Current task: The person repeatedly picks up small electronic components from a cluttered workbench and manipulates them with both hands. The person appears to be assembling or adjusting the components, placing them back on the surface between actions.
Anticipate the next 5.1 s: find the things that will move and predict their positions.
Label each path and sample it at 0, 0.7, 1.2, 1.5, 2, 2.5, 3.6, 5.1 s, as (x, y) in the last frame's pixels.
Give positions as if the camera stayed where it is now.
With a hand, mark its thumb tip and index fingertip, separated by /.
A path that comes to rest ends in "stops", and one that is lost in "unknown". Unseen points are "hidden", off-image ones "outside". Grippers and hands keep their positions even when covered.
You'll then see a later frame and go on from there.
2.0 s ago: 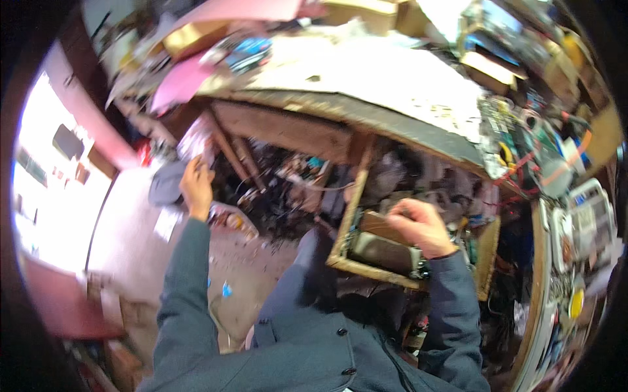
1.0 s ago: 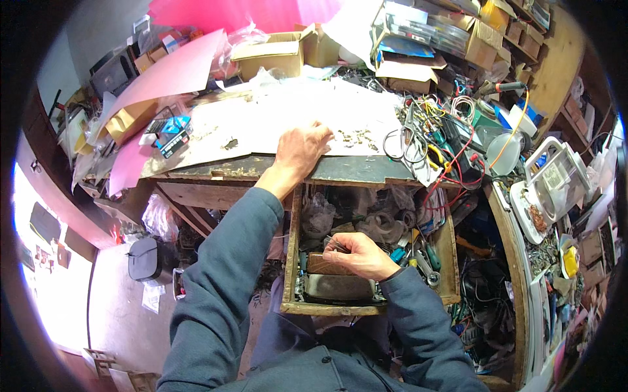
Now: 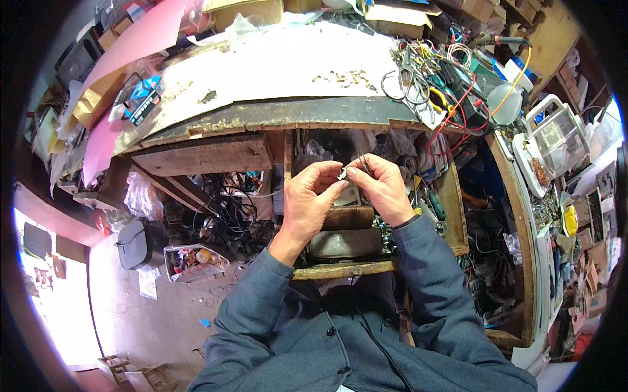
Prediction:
metal tweezers: (365, 166) (346, 171) (347, 175) (350, 177) (350, 178) (349, 176) (344, 176) (344, 178)
left hand: (343, 180)/(341, 167) (331, 177)/(329, 168) stops
right hand: (349, 171)/(346, 172) (347, 176)/(341, 166) (347, 178)/(340, 168) (345, 179)/(339, 171) (345, 180)/(341, 173) (344, 179)/(338, 171) (341, 176)/(336, 171) (340, 182)/(336, 173)

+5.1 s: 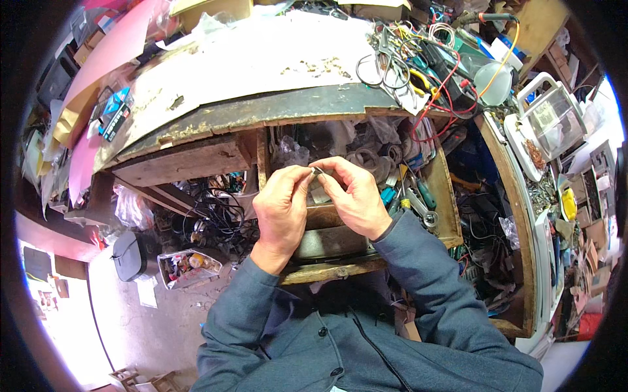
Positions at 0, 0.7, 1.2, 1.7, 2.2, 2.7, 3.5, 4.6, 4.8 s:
metal tweezers: (323, 173) (334, 167) (334, 169) (320, 164) (324, 172) (324, 173) stops

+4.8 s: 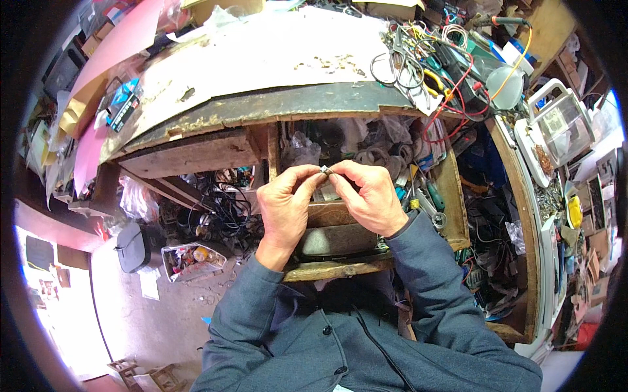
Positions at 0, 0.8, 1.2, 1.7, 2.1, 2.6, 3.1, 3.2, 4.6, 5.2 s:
metal tweezers: (338, 174) (335, 172) (345, 171) (346, 175) (342, 178) (341, 179) (353, 165) (351, 165) (334, 171) (333, 171)
left hand: (319, 176)/(317, 168) (318, 174)/(315, 166) (324, 180)/(320, 170) (327, 187)/(328, 175) (326, 185)/(327, 178) (325, 187)/(327, 175) (324, 177)/(322, 168) (325, 178)/(324, 168) (319, 177)/(319, 166) (320, 181)/(320, 168)
right hand: (333, 178)/(331, 175) (335, 178)/(334, 175) (334, 177)/(334, 173) (337, 180)/(343, 179) (335, 185)/(340, 178) (332, 187)/(339, 181) (337, 173)/(335, 168) (335, 174)/(332, 170) (337, 177)/(325, 168) (336, 175)/(326, 168)

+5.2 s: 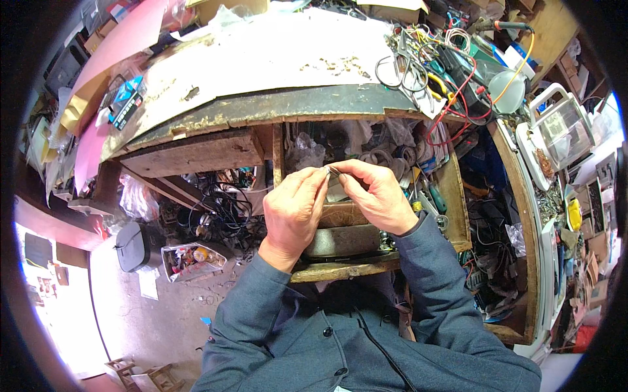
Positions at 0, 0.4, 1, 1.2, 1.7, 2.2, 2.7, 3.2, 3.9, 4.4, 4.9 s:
right hand: (340, 177)/(330, 169) (340, 178)/(331, 170) (334, 179)/(329, 169) (334, 178)/(329, 168) (337, 179)/(330, 169) (338, 180)/(331, 170) (338, 179)/(332, 170) (335, 180)/(331, 170) (331, 186)/(327, 172) (331, 180)/(325, 171) (329, 180)/(323, 168)

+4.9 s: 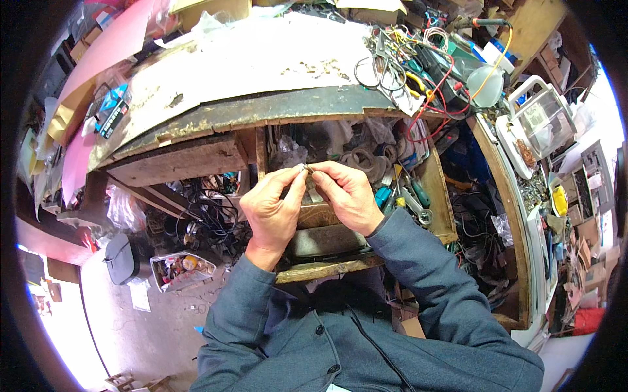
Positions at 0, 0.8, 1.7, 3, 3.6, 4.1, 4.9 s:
right hand: (312, 180)/(306, 169) (316, 178)/(306, 167) (318, 179)/(309, 168) (319, 178)/(318, 172) (318, 175)/(317, 177) (320, 177)/(319, 169) (322, 175)/(323, 169)

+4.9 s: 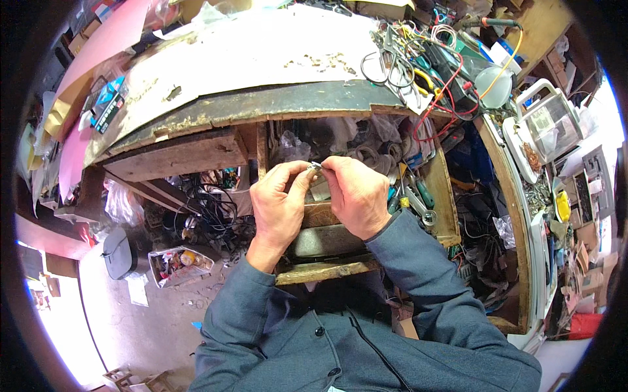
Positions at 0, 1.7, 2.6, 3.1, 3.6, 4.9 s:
metal tweezers: (319, 166) (337, 154) (383, 99) (364, 124) (345, 150) (315, 172)
small electronic component: (312, 166) (319, 163) (314, 154) (298, 146) (199, 255) hidden
left hand: (309, 173)/(310, 166) (319, 174)/(319, 162) (313, 159)/(313, 152) (298, 154)/(297, 146) (197, 255)/(197, 253) (274, 65)/(270, 65)
right hand: (326, 174)/(328, 167) (324, 163)/(322, 164) (370, 96)/(372, 93) (362, 83)/(360, 74) (329, 145)/(327, 142) (310, 173)/(314, 169)

